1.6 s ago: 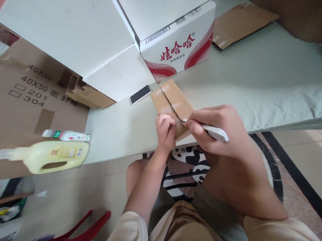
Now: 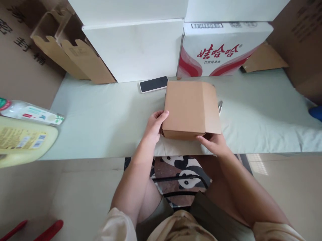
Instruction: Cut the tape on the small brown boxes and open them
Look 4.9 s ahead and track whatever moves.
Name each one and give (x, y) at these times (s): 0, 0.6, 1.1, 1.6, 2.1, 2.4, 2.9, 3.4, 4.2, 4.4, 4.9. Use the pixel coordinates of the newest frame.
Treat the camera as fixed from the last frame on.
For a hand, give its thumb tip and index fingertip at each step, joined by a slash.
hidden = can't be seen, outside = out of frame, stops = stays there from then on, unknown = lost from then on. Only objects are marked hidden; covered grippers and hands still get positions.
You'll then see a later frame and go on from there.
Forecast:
small brown cardboard box: (190, 109) (191, 112) (189, 111) (181, 110) (183, 111) stops
left hand: (167, 110)/(165, 114) (160, 110)/(165, 113) (149, 108)/(159, 111) (140, 108)/(150, 108) (149, 111)/(153, 104) (151, 111)/(153, 104) (151, 112)/(152, 104) (154, 112)/(154, 104) (161, 114)/(160, 108) stops
right hand: (196, 135)/(197, 127) (215, 130)/(205, 129) (210, 131)/(203, 131) (205, 127)/(201, 128) (208, 125)/(203, 128) (207, 125)/(203, 128) (206, 125)/(202, 128) (207, 125)/(201, 128) (208, 125)/(202, 129) stops

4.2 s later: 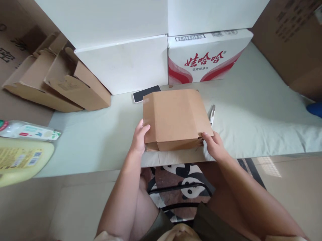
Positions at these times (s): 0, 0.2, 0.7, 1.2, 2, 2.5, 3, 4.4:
small brown cardboard box: (176, 118) (177, 119) (177, 119) (178, 124) (169, 126) (171, 114) (171, 111) (166, 118)
left hand: (151, 124)/(152, 117) (151, 124)/(152, 117) (149, 124)/(151, 116) (146, 124)/(144, 118) (137, 118)/(136, 118) (149, 121)/(144, 116) (146, 119)/(142, 114) (131, 120)/(133, 119)
right hand: (200, 131)/(197, 135) (200, 131)/(197, 135) (200, 131)/(198, 135) (212, 129)/(207, 127) (209, 126)/(211, 118) (186, 136)/(200, 113) (193, 136)/(202, 115) (191, 131)/(188, 126)

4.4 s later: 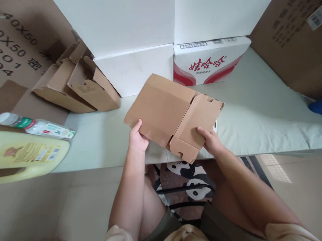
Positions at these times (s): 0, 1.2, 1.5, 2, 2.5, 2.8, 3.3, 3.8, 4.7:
small brown cardboard box: (172, 117) (281, 58) (250, 66) stops
small brown cardboard box: (96, 88) (96, 88) (96, 88) (96, 88) (95, 89) (105, 113) (169, 128) (170, 125) (164, 114)
left hand: (141, 118)/(142, 117) (155, 119)/(160, 120) (150, 119)/(156, 121) (124, 126)/(128, 128) (119, 125)/(121, 128) (95, 133)/(98, 131) (133, 128)/(139, 111) (145, 109)/(145, 114) (133, 110)/(136, 110)
right hand: (196, 127)/(193, 123) (281, 68)/(264, 88) (219, 112)/(219, 117) (138, 107)/(135, 101) (111, 91)/(109, 86) (131, 105)/(128, 103) (190, 121)/(195, 115) (196, 124)/(187, 125) (189, 131)/(179, 119)

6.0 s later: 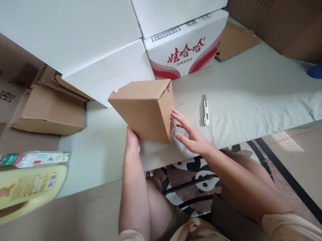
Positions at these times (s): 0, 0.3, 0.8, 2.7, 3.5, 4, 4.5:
white utility knife: (206, 110) (206, 110) (206, 110) (205, 105) (191, 114) (187, 123) (186, 119)
small brown cardboard box: (145, 110) (147, 110) (165, 110) (157, 127) stops
left hand: (130, 119)/(138, 121) (133, 119)/(141, 121) (146, 120)/(156, 130) (136, 121)/(140, 115) (138, 122)/(140, 115) stops
right hand: (174, 135)/(169, 112) (175, 134)/(170, 112) (186, 127)/(178, 108) (189, 124)/(190, 119) (187, 125)/(186, 120) (191, 126)/(188, 125) (189, 118)/(186, 113)

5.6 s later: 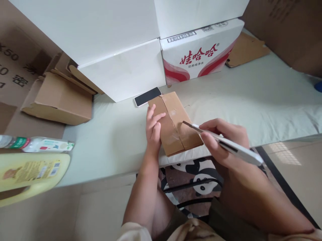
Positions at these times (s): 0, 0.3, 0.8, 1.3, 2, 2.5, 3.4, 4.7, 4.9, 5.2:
white utility knife: (226, 145) (212, 153) (206, 154) (208, 154) (218, 160) (217, 160) (218, 158) (201, 123) (194, 122) (190, 116)
small brown cardboard box: (174, 124) (174, 124) (174, 124) (173, 124) (173, 123) (173, 123) (173, 124) (165, 124) (163, 124) (161, 124)
left hand: (157, 122)/(164, 116) (157, 124)/(165, 116) (158, 123)/(166, 116) (158, 122)/(166, 116) (156, 123)/(165, 116) (155, 123)/(164, 116) (155, 123)/(164, 116) (146, 122)/(152, 117) (143, 121)/(148, 118) (140, 120)/(144, 117)
right hand: (200, 132)/(200, 135) (197, 138)/(197, 142) (195, 139)/(194, 145) (196, 139)/(196, 146) (202, 144)/(202, 149) (200, 145)/(201, 147) (202, 144)/(202, 146) (204, 125)/(196, 116) (199, 125)/(193, 119) (192, 127)/(184, 126)

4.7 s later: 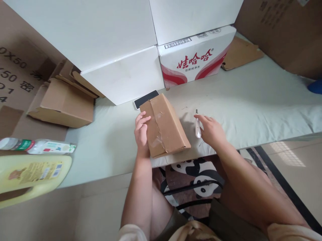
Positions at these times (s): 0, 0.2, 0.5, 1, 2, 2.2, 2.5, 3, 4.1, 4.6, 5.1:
white utility knife: (198, 125) (191, 123) (187, 118) (187, 118) hidden hidden hidden hidden hidden hidden hidden
small brown cardboard box: (163, 126) (161, 125) (159, 125) (162, 122) (173, 115) (174, 115) (174, 115) (174, 114) (174, 114) (176, 111) (182, 110)
left hand: (144, 123)/(151, 119) (142, 123)/(147, 120) (139, 122)/(143, 119) (142, 122)/(142, 117) (154, 121)/(159, 120) (156, 122)/(159, 121) (156, 122)/(157, 121) (155, 122)/(156, 121) (155, 122)/(155, 121) (155, 121)/(156, 120) (158, 122)/(161, 119)
right hand: (201, 126)/(193, 117) (197, 126)/(191, 120) (189, 128)/(181, 127) (185, 132)/(179, 120) unknown

